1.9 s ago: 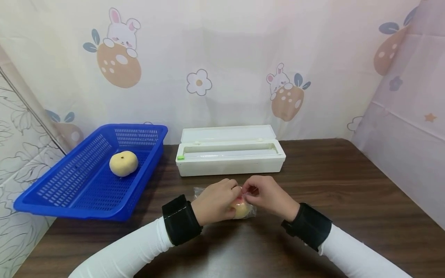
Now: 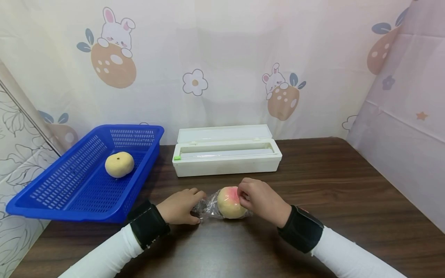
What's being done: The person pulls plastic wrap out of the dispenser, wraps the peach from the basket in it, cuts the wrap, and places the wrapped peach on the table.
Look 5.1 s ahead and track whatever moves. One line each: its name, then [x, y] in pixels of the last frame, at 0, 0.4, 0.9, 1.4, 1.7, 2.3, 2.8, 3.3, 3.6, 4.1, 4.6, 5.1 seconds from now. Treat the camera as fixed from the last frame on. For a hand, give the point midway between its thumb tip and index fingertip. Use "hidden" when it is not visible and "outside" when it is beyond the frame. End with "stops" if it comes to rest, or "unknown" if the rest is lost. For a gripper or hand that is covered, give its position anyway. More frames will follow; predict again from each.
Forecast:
pink-blushed peach in plastic wrap: [232, 202] [232, 203] [232, 203] [233, 203] [235, 202] [233, 203] [231, 202] [230, 202] [231, 203] [256, 191] [308, 182] [325, 182]
left hand: [209, 212] [211, 210] [223, 198] [231, 199] [235, 197] [231, 198] [220, 193] [218, 194] [217, 195] [219, 194] [218, 195] [215, 195]
right hand: [248, 200] [249, 200] [248, 200] [248, 200] [247, 200] [246, 198] [238, 200] [236, 204] [237, 204] [265, 193] [317, 182] [334, 183]

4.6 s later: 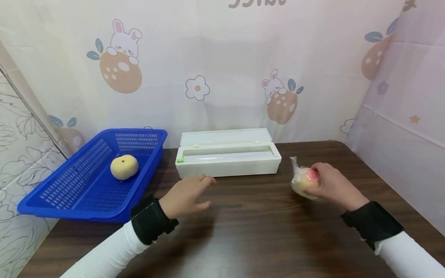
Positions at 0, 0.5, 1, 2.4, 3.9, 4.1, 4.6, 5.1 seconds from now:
pink-blushed peach in plastic wrap: [307, 182] [323, 183] [323, 185] [331, 183] stops
left hand: [220, 194] [218, 195] [218, 197] [209, 164] [209, 159] stops
right hand: [315, 182] [332, 183] [334, 186] [275, 162] [267, 159] [267, 159] [266, 159] [267, 153]

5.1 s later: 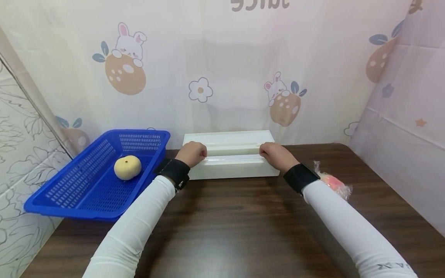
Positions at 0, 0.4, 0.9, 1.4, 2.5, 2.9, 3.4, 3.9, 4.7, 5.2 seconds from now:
clear plastic wrap sheet: [233, 158] [233, 156] [234, 156] [233, 157] [232, 155] [231, 153] [232, 150] [232, 146] [232, 141] [233, 137]
left hand: [210, 157] [208, 156] [208, 154] [209, 152] [207, 149] [206, 146] [205, 139] [205, 133] [203, 122] [203, 113]
right hand: [270, 155] [270, 151] [271, 152] [264, 158] [270, 150] [271, 146] [274, 140] [274, 134] [274, 124] [276, 115]

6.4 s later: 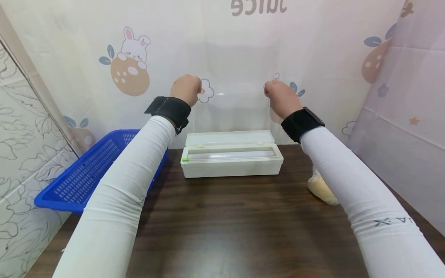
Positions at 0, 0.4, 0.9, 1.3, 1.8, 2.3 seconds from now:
clear plastic wrap sheet: [233, 125] [233, 122] [232, 117] [232, 114] [233, 110] hidden
left hand: [202, 90] [200, 84] [198, 75] [196, 67] [196, 59] unknown
right hand: [277, 94] [278, 87] [280, 77] [281, 70] [284, 63] unknown

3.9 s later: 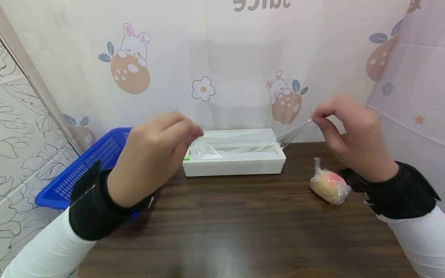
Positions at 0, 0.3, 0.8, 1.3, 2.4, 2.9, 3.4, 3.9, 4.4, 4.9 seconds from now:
clear plastic wrap sheet: [243, 143] [244, 157] [243, 188] [241, 207] [239, 214] stops
right hand: [323, 116] [331, 141] [332, 208] [321, 249] [300, 271] [298, 271] [298, 271] [298, 271] [299, 274] outside

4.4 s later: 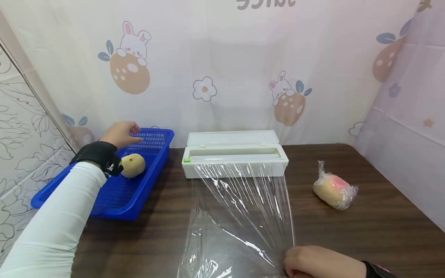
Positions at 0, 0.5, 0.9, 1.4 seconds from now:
pale yellow peach: [132, 165] [134, 166] [133, 165] [132, 138]
left hand: [146, 136] [146, 158] [141, 163] [142, 133]

